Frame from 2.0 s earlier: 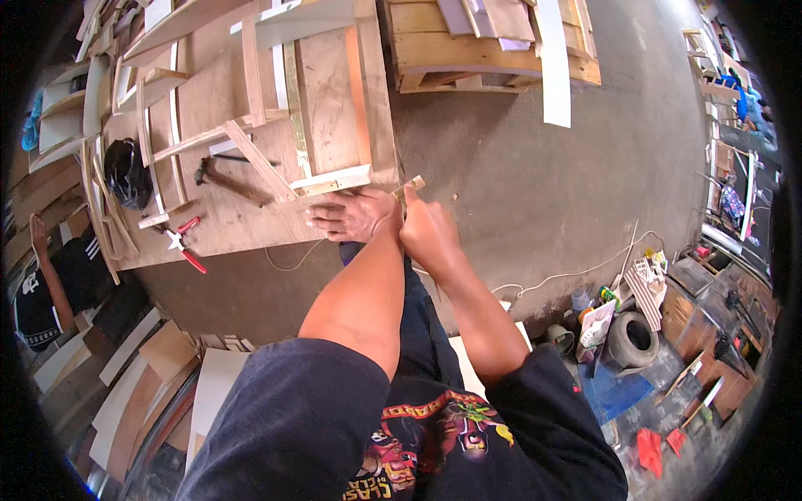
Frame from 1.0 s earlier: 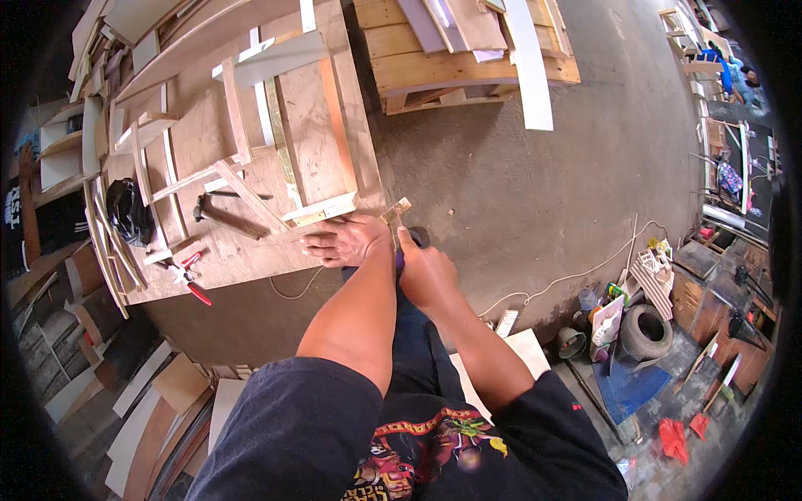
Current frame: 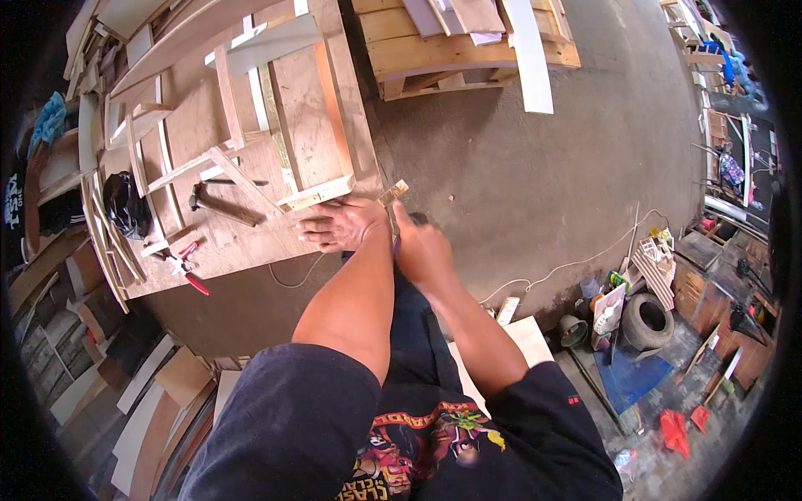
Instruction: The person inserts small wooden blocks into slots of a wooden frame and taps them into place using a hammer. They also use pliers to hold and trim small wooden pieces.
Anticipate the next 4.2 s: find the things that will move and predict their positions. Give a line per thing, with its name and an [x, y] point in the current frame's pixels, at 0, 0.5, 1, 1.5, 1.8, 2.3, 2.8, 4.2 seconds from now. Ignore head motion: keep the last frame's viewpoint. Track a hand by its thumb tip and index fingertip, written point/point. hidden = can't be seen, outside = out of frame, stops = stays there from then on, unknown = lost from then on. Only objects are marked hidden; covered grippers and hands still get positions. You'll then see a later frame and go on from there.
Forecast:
thin hand saw blade: [391, 213] [391, 219] [389, 207] [386, 211] [402, 238] [397, 245] hidden [388, 228]
right hand: [400, 238]/[399, 204] [400, 240]/[399, 209] [395, 230]/[398, 198] [394, 239]/[399, 212] [411, 258]/[409, 226] [412, 265]/[413, 233] [414, 273]/[414, 238] [403, 286]/[407, 243]

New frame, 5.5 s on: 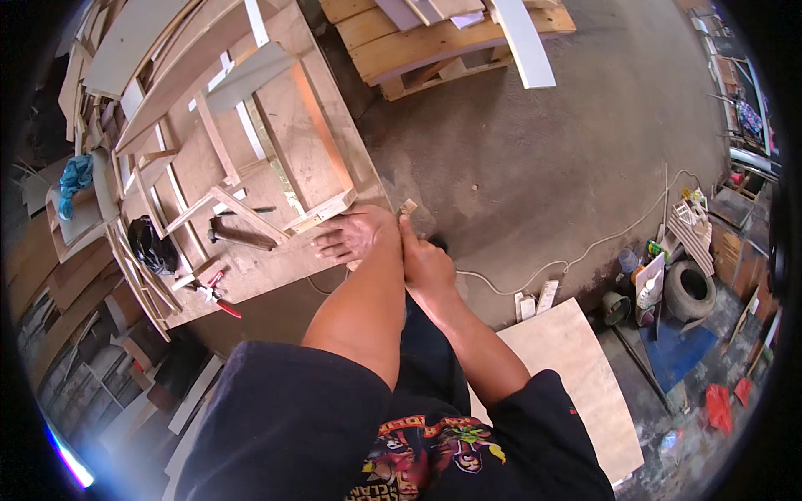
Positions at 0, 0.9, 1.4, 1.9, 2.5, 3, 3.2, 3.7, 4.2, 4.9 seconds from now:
thin hand saw blade: [397, 213] [402, 232] [405, 236] [404, 230] [405, 229] [404, 237] [398, 219] [403, 222] [400, 233] [398, 229]
right hand: [407, 254]/[407, 217] [412, 267]/[412, 229] [419, 268]/[413, 230] [415, 267]/[414, 227] [417, 264]/[413, 224] [414, 270]/[412, 231] [410, 260]/[411, 221] [415, 256]/[411, 219] [412, 272]/[409, 233] [416, 263]/[414, 233]

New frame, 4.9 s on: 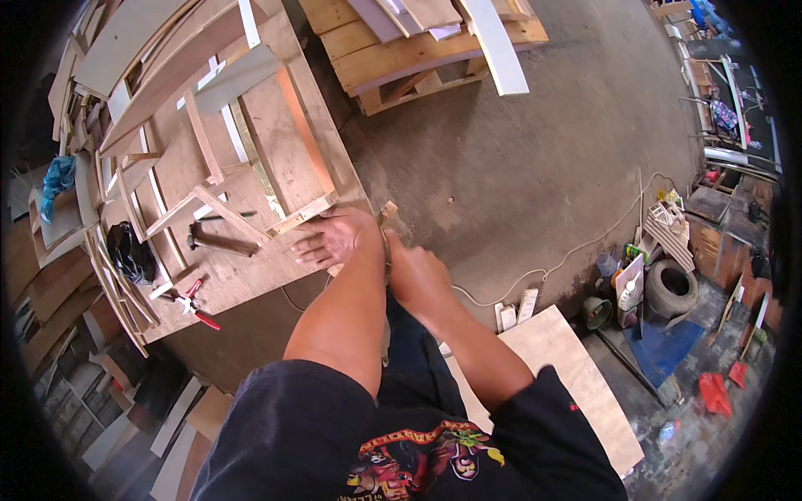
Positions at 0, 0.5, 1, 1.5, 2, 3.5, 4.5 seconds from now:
right hand: [401, 264]/[398, 234] [399, 252]/[402, 233] [394, 239]/[401, 234] [397, 241]/[402, 229] [400, 250]/[397, 226] [404, 259]/[402, 236] [405, 262]/[399, 230]

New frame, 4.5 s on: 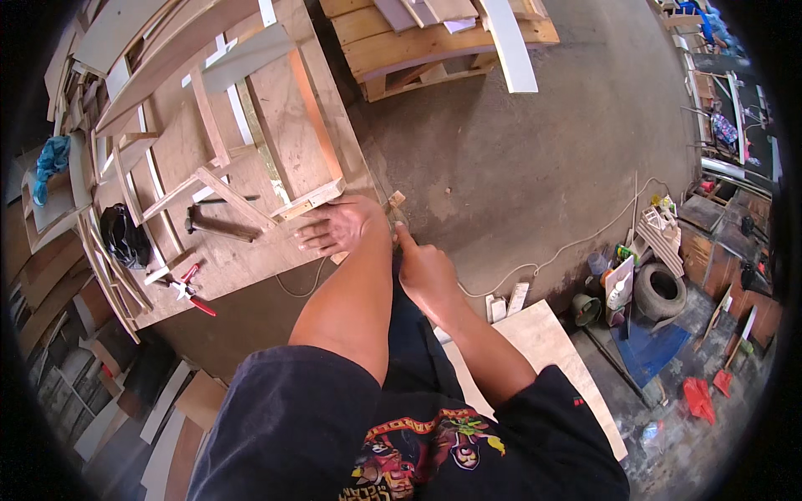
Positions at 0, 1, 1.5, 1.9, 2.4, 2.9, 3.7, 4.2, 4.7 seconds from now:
thin hand saw blade: [391, 225] [385, 204] [388, 206] [393, 225] [392, 219] [388, 211] [390, 211] [392, 226] [390, 223]

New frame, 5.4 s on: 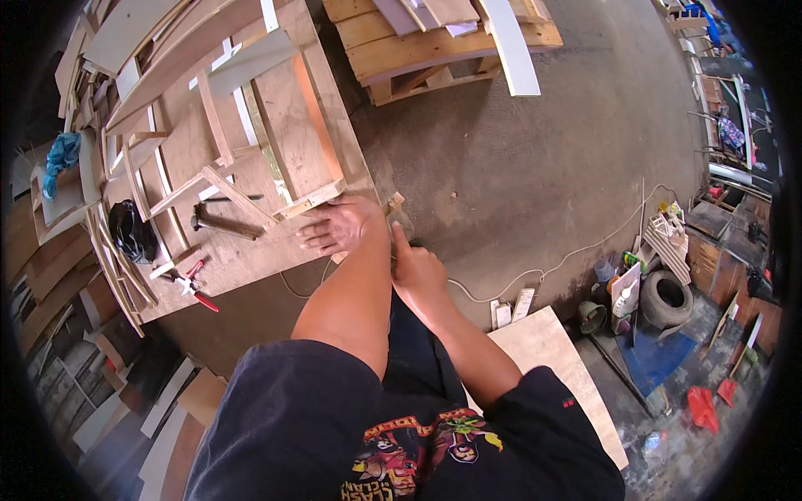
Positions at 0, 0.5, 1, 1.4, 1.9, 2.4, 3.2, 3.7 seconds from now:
right hand: [396, 262]/[397, 225] [403, 264]/[400, 232] [402, 248]/[399, 214] [407, 262]/[402, 229] [405, 259]/[399, 224] [402, 247]/[402, 215] [400, 240]/[397, 208] [404, 252]/[402, 217]

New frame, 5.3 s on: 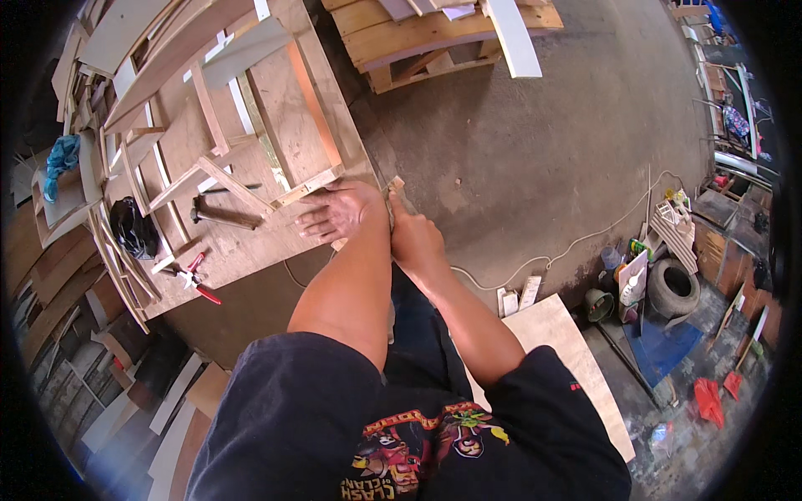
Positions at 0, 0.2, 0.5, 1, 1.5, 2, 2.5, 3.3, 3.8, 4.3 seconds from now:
right hand: [400, 236]/[400, 202] [403, 251]/[401, 216] [402, 241]/[398, 206] [400, 248]/[399, 209] [408, 240]/[403, 207] [407, 236]/[405, 220] [404, 234]/[404, 217] [403, 235]/[403, 218] [400, 243]/[397, 208] [400, 235]/[397, 203]

